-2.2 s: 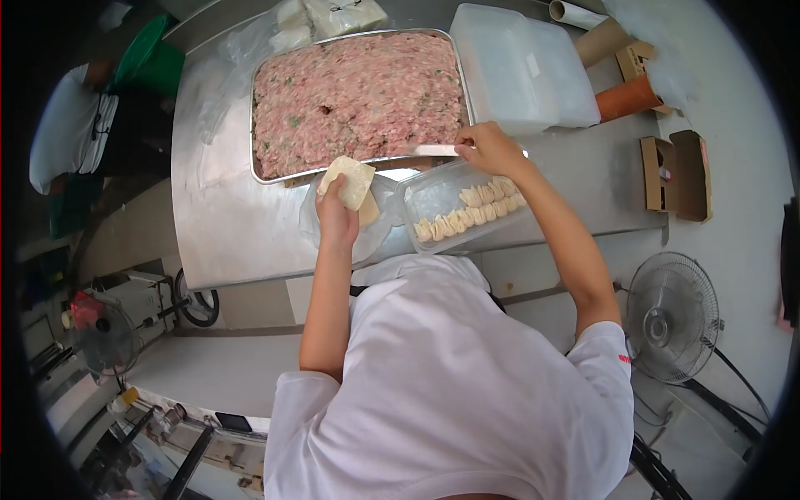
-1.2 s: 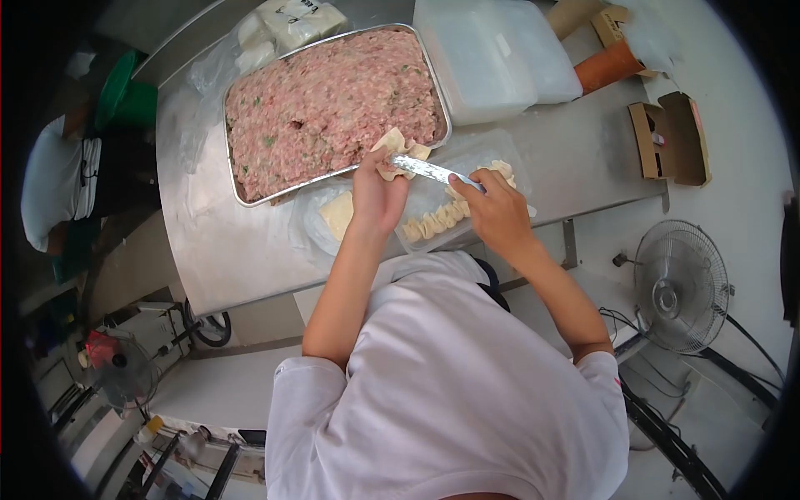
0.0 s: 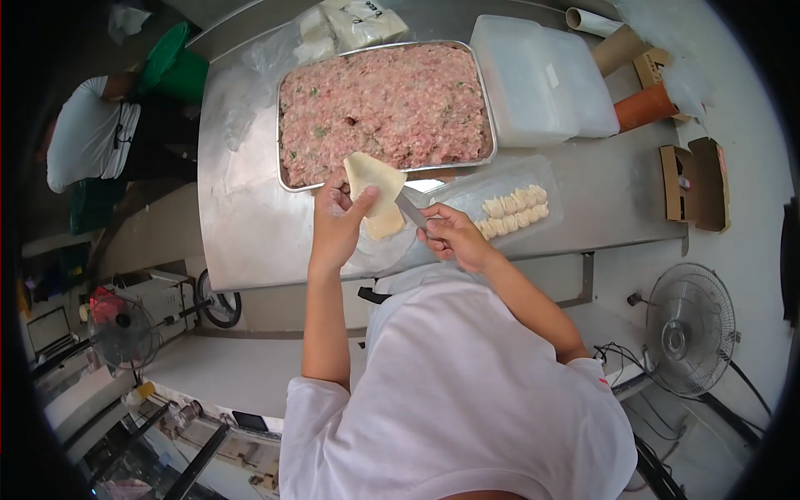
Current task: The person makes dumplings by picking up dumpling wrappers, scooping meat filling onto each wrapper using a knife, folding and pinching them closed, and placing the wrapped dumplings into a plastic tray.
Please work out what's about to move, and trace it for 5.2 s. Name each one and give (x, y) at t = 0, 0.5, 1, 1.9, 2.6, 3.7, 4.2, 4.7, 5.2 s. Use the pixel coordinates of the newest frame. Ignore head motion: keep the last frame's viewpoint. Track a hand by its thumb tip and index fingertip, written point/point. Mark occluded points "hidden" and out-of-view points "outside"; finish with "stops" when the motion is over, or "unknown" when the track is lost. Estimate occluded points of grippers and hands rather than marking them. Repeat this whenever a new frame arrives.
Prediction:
metal table knife: (421, 220) (458, 197) (450, 205) (459, 205) (460, 205) (550, 213) (595, 234) (592, 227) (580, 237)
square dumpling wrapper: (374, 182) (427, 154) (412, 171) (424, 167) (411, 180) (419, 163) (472, 205) (485, 213) (485, 212)
left hand: (375, 183)/(368, 166) (360, 194)/(346, 182) (420, 181)/(416, 171) (411, 160)/(414, 150) (434, 199)/(428, 183) (378, 132)/(408, 161) (479, 210)/(482, 203) (490, 222)/(485, 208) (488, 221)/(485, 206)
right hand: (430, 220)/(419, 211) (468, 198)/(460, 191) (461, 213)/(452, 203) (470, 219)/(462, 206) (482, 219)/(470, 205) (561, 232)/(558, 215) (597, 252)/(598, 237) (595, 243)/(594, 229) (585, 247)/(584, 235)

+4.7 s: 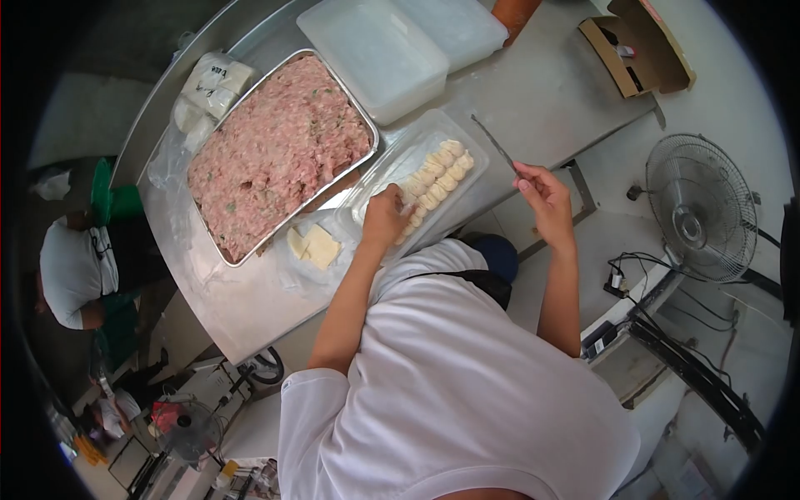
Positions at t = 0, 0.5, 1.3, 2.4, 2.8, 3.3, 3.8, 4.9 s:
metal table knife: (510, 161) (508, 175) (466, 196) (405, 147) (376, 122) (370, 147) (351, 205) (376, 126)
square dumpling wrapper: (296, 241) (296, 241) (293, 242) (278, 241) (256, 260) (276, 240) (306, 206) (295, 243)
left hand: (412, 204)/(399, 194) (408, 204)/(398, 192) (328, 244)/(318, 243) (264, 241)/(269, 239) (245, 263)/(244, 261) (269, 240)/(263, 228) (285, 205)/(300, 182) (277, 237)/(289, 222)
right hand: (521, 177)/(515, 161) (519, 183)/(511, 170) (479, 200)/(470, 191) (404, 147)/(398, 143) (366, 133)/(367, 133) (375, 142)/(373, 143) (376, 208)/(357, 203) (376, 129)/(373, 131)

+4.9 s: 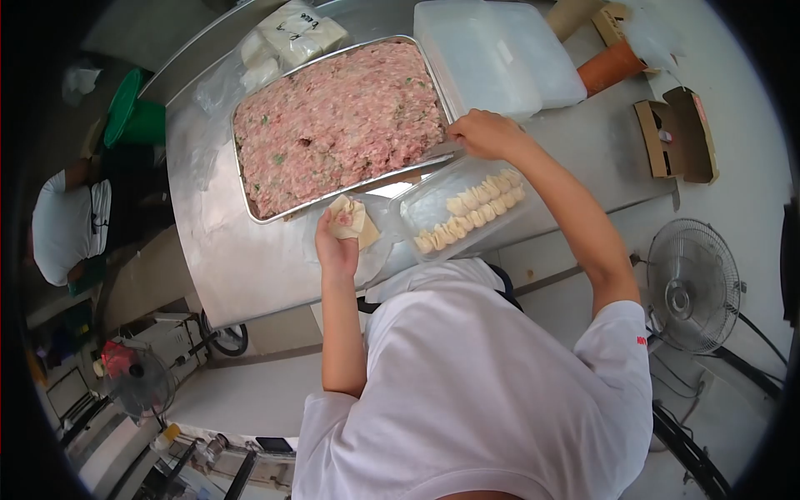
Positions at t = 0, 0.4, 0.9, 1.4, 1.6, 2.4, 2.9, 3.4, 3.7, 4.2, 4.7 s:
metal table knife: (468, 135) (450, 157) (450, 172) (435, 169) (463, 151) (443, 180) (432, 186) (439, 194) (476, 183) (472, 171) (536, 204)
square dumpling wrapper: (346, 217) (357, 199) (366, 175) (369, 172) (375, 174) (380, 169) (381, 169) (376, 189) (394, 186) (364, 193) (429, 206)
left hand: (326, 206)/(342, 195) (338, 191)/(352, 176) (341, 172)/(358, 152) (341, 169)/(361, 147) (346, 168)/(368, 147) (351, 166)/(369, 145) (353, 164)/(372, 144) (402, 196)/(394, 179) (408, 185)/(399, 181) (329, 167)/(356, 191) (447, 199)/(441, 208)
right hand: (468, 138)/(462, 138) (462, 151)/(451, 152) (475, 186)/(460, 169) (453, 180)/(440, 165) (476, 164)/(470, 145) (462, 191)/(446, 175) (448, 199)/(438, 181) (462, 204)/(448, 186) (491, 185)/(472, 167) (482, 181)/(477, 165) (535, 209)/(536, 191)

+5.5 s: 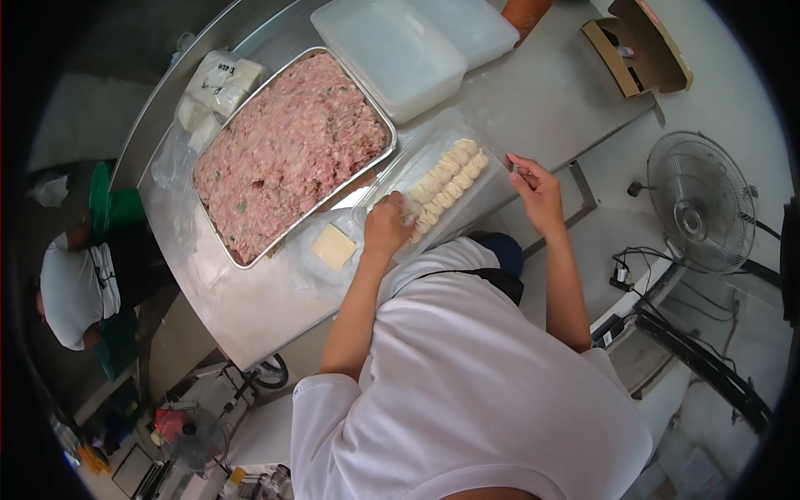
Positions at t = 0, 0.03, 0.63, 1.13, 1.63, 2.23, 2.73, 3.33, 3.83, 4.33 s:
metal table knife: (506, 162) (507, 163) (511, 178) (497, 186) (479, 200) (435, 194) (406, 192) (402, 142) (399, 141) (365, 174)
square dumpling wrapper: (332, 246) (332, 246) (332, 246) (332, 246) (332, 246) (330, 243) (329, 243) (296, 242) (296, 236) (331, 183)
left hand: (414, 212)/(404, 201) (412, 212)/(403, 201) (403, 212)/(405, 194) (404, 208)/(405, 195) (396, 208)/(392, 195) (351, 246)/(342, 245) (337, 249)/(336, 250) (272, 241)/(273, 236) (284, 239)/(281, 227) (303, 192)/(313, 170)
right hand: (511, 173)/(509, 154) (512, 173)/(510, 154) (525, 187)/(518, 171) (502, 188)/(496, 178) (484, 201)/(476, 189) (449, 196)/(437, 184) (419, 194)/(408, 180) (389, 148)/(393, 151) (397, 135)/(397, 135) (391, 175)/(375, 169)

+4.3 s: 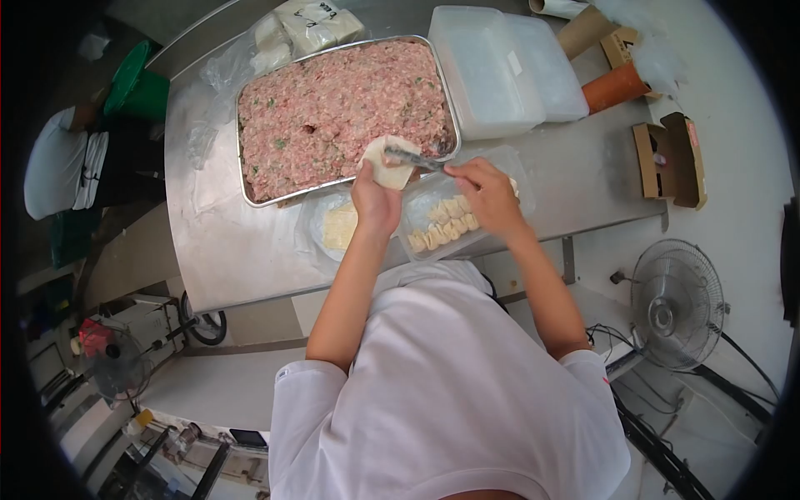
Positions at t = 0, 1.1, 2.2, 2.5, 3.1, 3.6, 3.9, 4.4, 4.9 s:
metal table knife: (440, 166) (461, 198) (518, 200) (528, 207) (529, 204) (528, 193) (512, 189) (495, 182) (466, 150)
square dumpling wrapper: (391, 161) (390, 188) (408, 204) (428, 211) (435, 215) stops
left hand: (363, 156)/(380, 141) (410, 197)/(401, 179) (421, 205)/(420, 202) (433, 217)/(428, 202) (430, 226)/(425, 211) (362, 235)/(352, 231) (350, 239)/(342, 237) (357, 220)/(347, 219) (358, 217)/(351, 213)
right hand: (462, 178)/(451, 166) (473, 208)/(456, 193) (522, 214)/(522, 201) (532, 218)/(533, 206) (534, 217)/(535, 204) (533, 204)/(534, 190) (517, 201)/(517, 187) (504, 197)/(501, 182) (457, 151)/(455, 149)

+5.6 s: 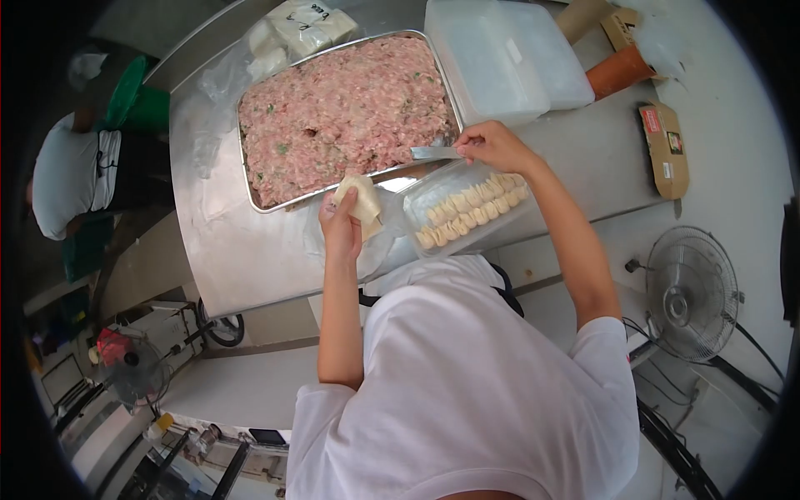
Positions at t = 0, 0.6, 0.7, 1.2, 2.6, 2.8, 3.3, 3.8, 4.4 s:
metal table knife: (456, 152) (455, 193) (453, 185) (487, 139) (441, 181) (439, 168) (440, 171) (441, 169) (467, 159)
square dumpling wrapper: (358, 199) (383, 173) (381, 176) (359, 191) (374, 166) (373, 165) (386, 161) stops
left hand: (347, 187)/(347, 179) (355, 163)/(375, 149) (352, 166)/(372, 150) (335, 182)/(351, 168) (344, 166)/(364, 143) (344, 168)/(361, 144) (354, 155)/(378, 138) (353, 153)/(372, 137) (363, 148)/(383, 135)
right hand: (461, 150)/(459, 150) (472, 204)/(455, 189) (479, 203)/(461, 186) (487, 140)/(476, 135) (461, 193)/(444, 179) (460, 180)/(443, 166) (461, 183)/(451, 168) (465, 182)/(452, 167) (489, 175)/(479, 161)

